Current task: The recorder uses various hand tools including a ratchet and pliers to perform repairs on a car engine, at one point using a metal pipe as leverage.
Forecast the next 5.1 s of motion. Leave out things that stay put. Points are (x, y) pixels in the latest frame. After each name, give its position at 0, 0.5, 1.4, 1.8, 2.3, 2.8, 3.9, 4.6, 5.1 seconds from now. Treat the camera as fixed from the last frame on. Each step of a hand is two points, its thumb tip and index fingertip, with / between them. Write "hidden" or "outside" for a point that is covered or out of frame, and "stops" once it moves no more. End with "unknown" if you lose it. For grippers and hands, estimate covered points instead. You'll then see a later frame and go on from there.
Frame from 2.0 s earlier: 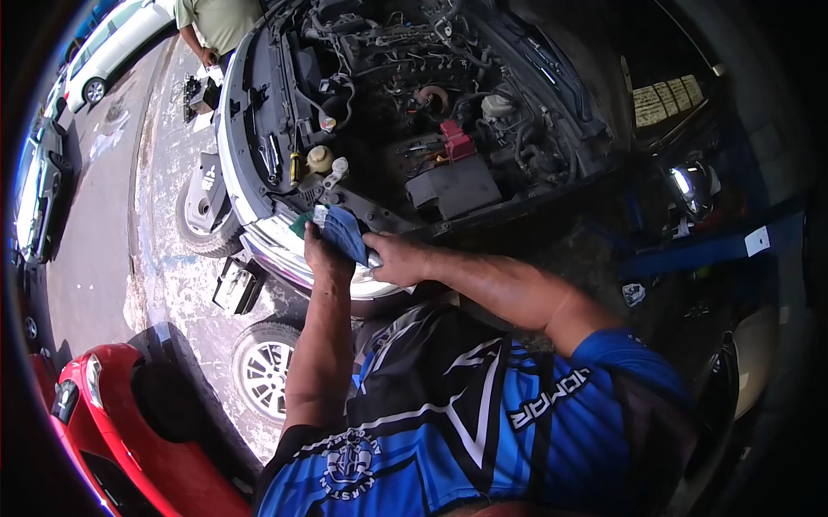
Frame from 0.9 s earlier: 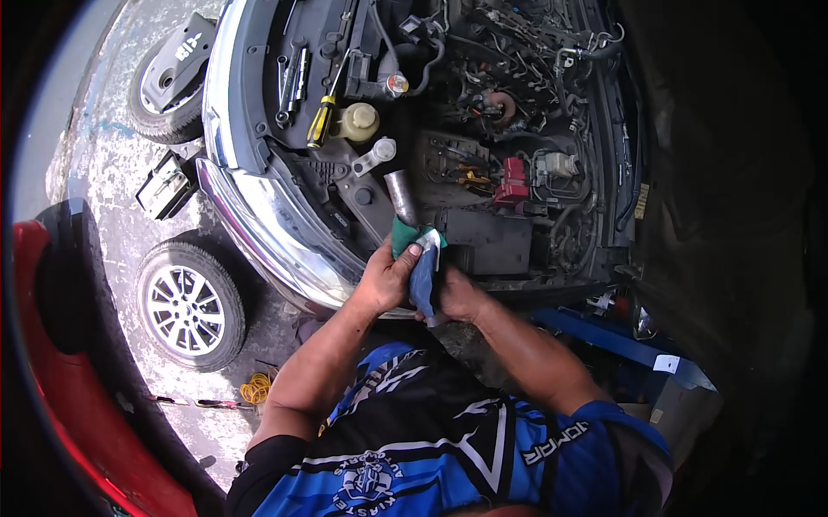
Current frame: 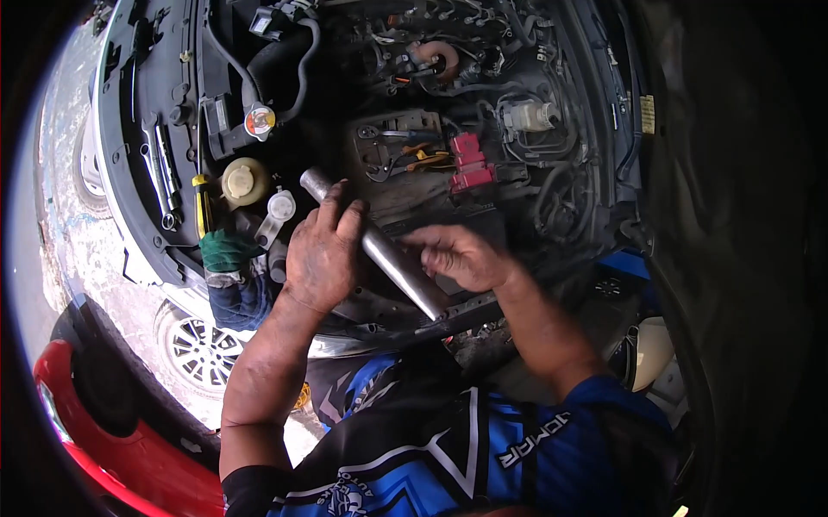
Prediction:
metal pipe: (373, 243) (354, 205) (307, 228) (315, 220) (316, 227) (311, 233) (462, 193) (505, 117) (513, 98)
ratchet with blue-gray handle: (399, 134) (401, 136) (405, 138) (443, 104) (448, 81) (452, 77) (454, 74) (452, 76) (460, 71)
left hand: (354, 243)/(357, 201) (360, 188)/(344, 151) (309, 193)/(295, 167) (311, 196)/(300, 169) (320, 200)/(300, 169) (310, 201)/(296, 174) (459, 180)/(453, 136) (493, 124)/(498, 97) (493, 104)/(495, 84)
right hand: (420, 256)/(402, 244) (432, 137)/(431, 123) (436, 137)/(425, 122) (466, 112)/(459, 94) (464, 85)/(460, 73) (458, 84)/(462, 75) (462, 78)/(461, 71) (473, 51)/(455, 75) (543, 111)/(533, 97)

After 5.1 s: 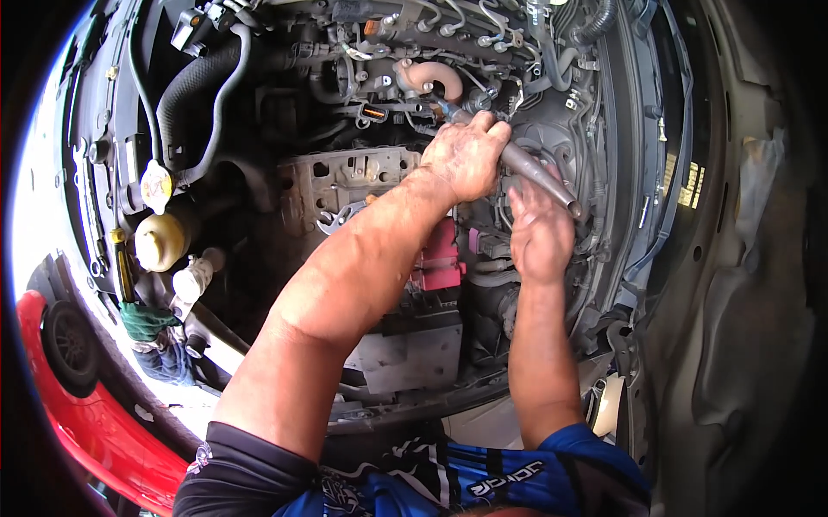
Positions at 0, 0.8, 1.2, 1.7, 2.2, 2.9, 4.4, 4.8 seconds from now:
metal pipe: (517, 159) (500, 142) (504, 140) (513, 88) (510, 124) (531, 100) (485, 184) (487, 184)
ratchet with blue-gray handle: (452, 112) (441, 108) (444, 105) (446, 90) (449, 100) (459, 86) (428, 122) (430, 120)
left hand: (489, 162)/(499, 135) (468, 141)/(439, 99) (469, 138)/(436, 98) (471, 122)/(442, 84) (465, 129)/(448, 88) (471, 104)/(452, 77) (437, 165)/(438, 137) (434, 165)/(438, 138)
right hand: (552, 193)/(545, 164) (513, 150)/(528, 149) (517, 145)/(529, 144) (519, 77)/(520, 78) (505, 133)/(517, 112) (535, 102)/(544, 91) (485, 210)/(498, 188) (487, 209)/(500, 186)

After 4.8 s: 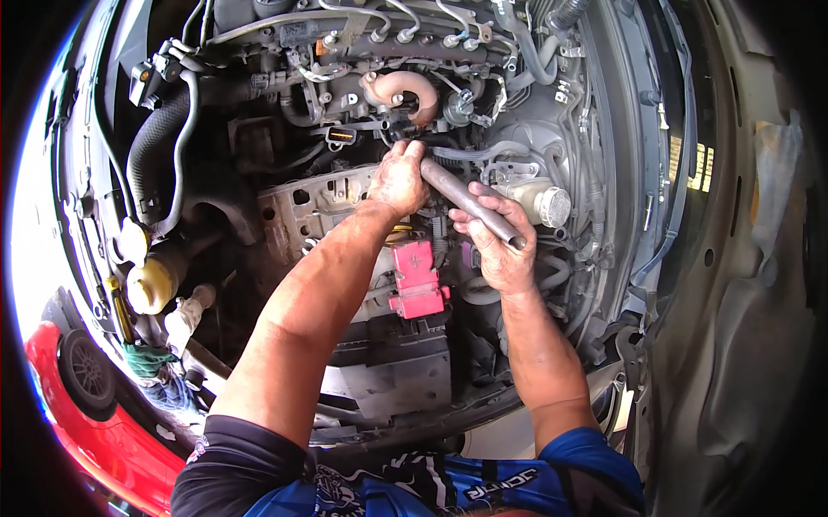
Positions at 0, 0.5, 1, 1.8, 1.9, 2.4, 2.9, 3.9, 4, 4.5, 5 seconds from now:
metal pipe: (468, 200) (466, 177) (460, 164) (457, 211) (449, 214) (416, 68) (441, 121) (475, 170) (525, 198) (392, 206) (295, 231)
ratchet with blue-gray handle: (406, 134) (413, 128) (402, 131) (413, 139) (407, 136) (394, 118) (404, 120) (413, 132) (416, 131) (335, 148) (385, 195)
left hand: (419, 180)/(421, 150) (425, 162)/(422, 137) (430, 160)/(406, 120) (414, 167)/(413, 133) (413, 167)/(413, 132) (414, 150)/(405, 117) (425, 144)/(408, 109) (414, 140)/(409, 123) (411, 142)/(408, 123) (355, 149)/(349, 136) (375, 199)/(380, 171)
right hand: (471, 227)/(482, 201) (460, 199)/(474, 171) (480, 158)/(492, 158) (462, 256)/(474, 223) (462, 259)/(476, 226) (450, 37)/(450, 43) (464, 119)/(467, 99) (600, 205)/(618, 170) (665, 243)/(675, 201) (450, 182)/(442, 175) (411, 190)/(422, 180)

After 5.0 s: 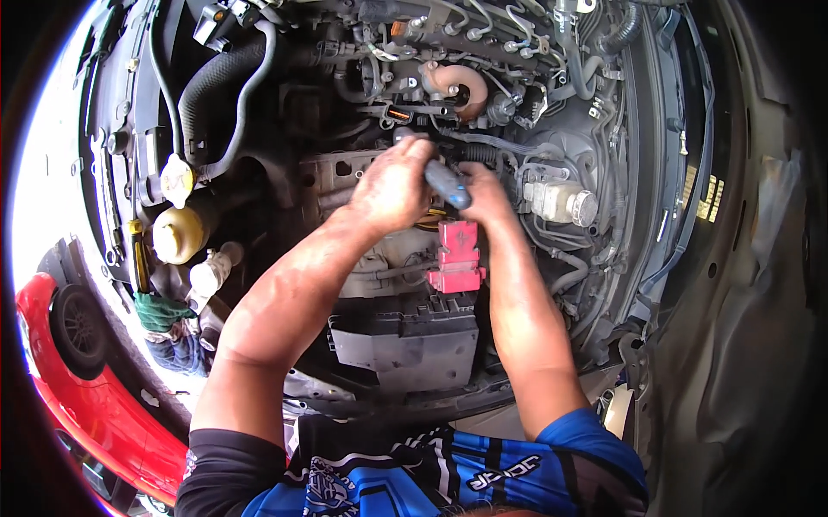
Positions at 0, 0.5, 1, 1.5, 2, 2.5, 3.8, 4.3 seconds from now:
ratchet with blue-gray handle: (437, 174) (477, 137) (476, 131) (477, 142) (501, 101) (454, 117) (471, 107) (465, 117)
left hand: (427, 177)/(435, 152) (465, 143)/(451, 114) (471, 115)/(462, 113) (480, 113)/(455, 112) (477, 84)/(466, 101) (473, 89)/(467, 101) (450, 160)/(446, 144) (452, 157)/(445, 141)
right hand: (454, 176)/(462, 169) (479, 148)/(489, 133) (473, 139)/(487, 126) (470, 146)/(483, 138) (493, 96)/(509, 93) (479, 136)/(496, 134) (480, 109)/(482, 97) (479, 125)/(481, 110)

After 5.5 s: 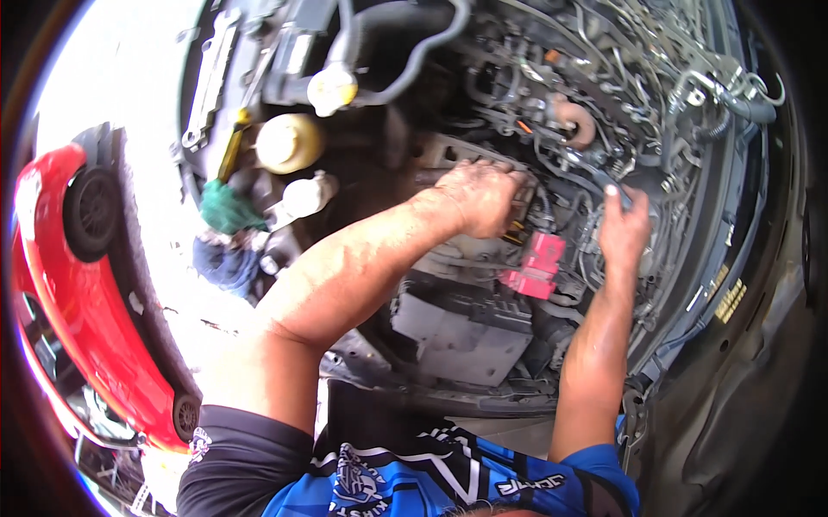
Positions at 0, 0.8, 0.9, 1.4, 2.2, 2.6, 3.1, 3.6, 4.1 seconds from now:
metal pipe: (456, 181) (456, 181) (456, 181) (456, 181) (456, 181) (456, 181) (456, 181) (456, 181) (485, 175)
ratchet with blue-gray handle: (599, 178) (366, 300) (340, 298) (406, 329) (415, 333) (421, 335) (438, 358) (578, 201) (612, 96)
chrome socket extension bar: (221, 75) (221, 75) (221, 75) (221, 75) (135, 136) (354, 285) (388, 291) (519, 268) (589, 131)
left hand: (506, 214)/(520, 178) (335, 301)/(334, 225) (305, 297)/(303, 228) (208, 111)/(208, 93) (121, 138)/(207, 92) (347, 286)/(334, 287) (385, 298)/(365, 283) (492, 271)/(497, 237) (444, 180)/(449, 162)
right hand: (613, 187)/(626, 191) (370, 308)/(363, 255) (347, 301)/(342, 252) (396, 315)/(413, 269) (408, 341)/(436, 292) (416, 344)/(438, 292) (440, 336)/(452, 281) (537, 269)/(552, 248) (611, 142)/(617, 131)

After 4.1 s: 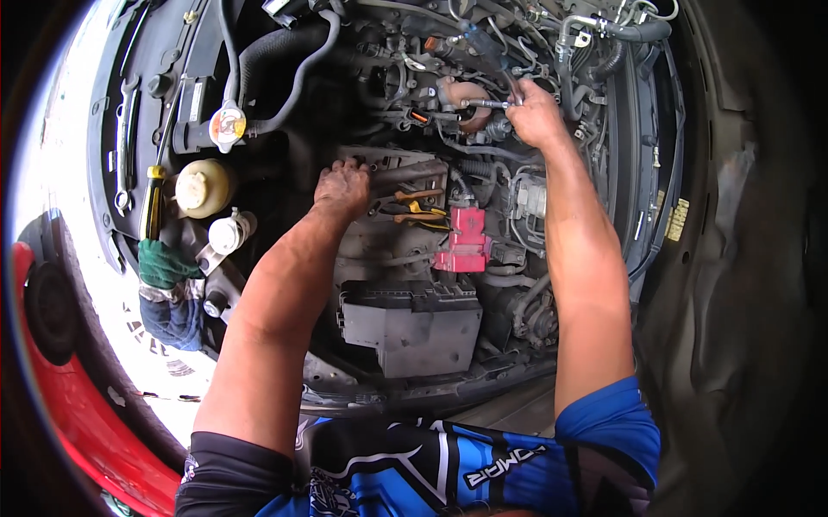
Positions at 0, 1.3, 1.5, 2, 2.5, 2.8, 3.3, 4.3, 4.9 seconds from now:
metal pipe: (395, 174) (268, 110) (320, 64) (409, 71) (398, 90) (407, 95) (405, 112) (406, 48) (393, 116)
ratchet with blue-gray handle: (499, 65) (463, 82) (463, 82) (495, 85) (493, 86) (495, 87) (490, 95) (489, 64) (481, 75)
chrome socket extension bar: (484, 103) (474, 101) (476, 100) (477, 104) (472, 103) (475, 105) (470, 110) (466, 76) hidden
left hand: (357, 190)/(359, 172) (364, 108)/(338, 72) (404, 75)/(381, 47) (431, 114)/(416, 72) (339, 98)/(338, 82) (362, 104)/(348, 94) (350, 127)/(341, 117) (334, 42)/(339, 22) (346, 145)/(344, 125)
right hand: (509, 108)/(512, 95) (501, 104)/(494, 91) (499, 99)/(492, 88) (497, 101)/(490, 82) (484, 90)/(491, 76) (491, 86)/(496, 75) (488, 89)/(488, 79) (487, 68)/(490, 56) (481, 68)/(480, 55)

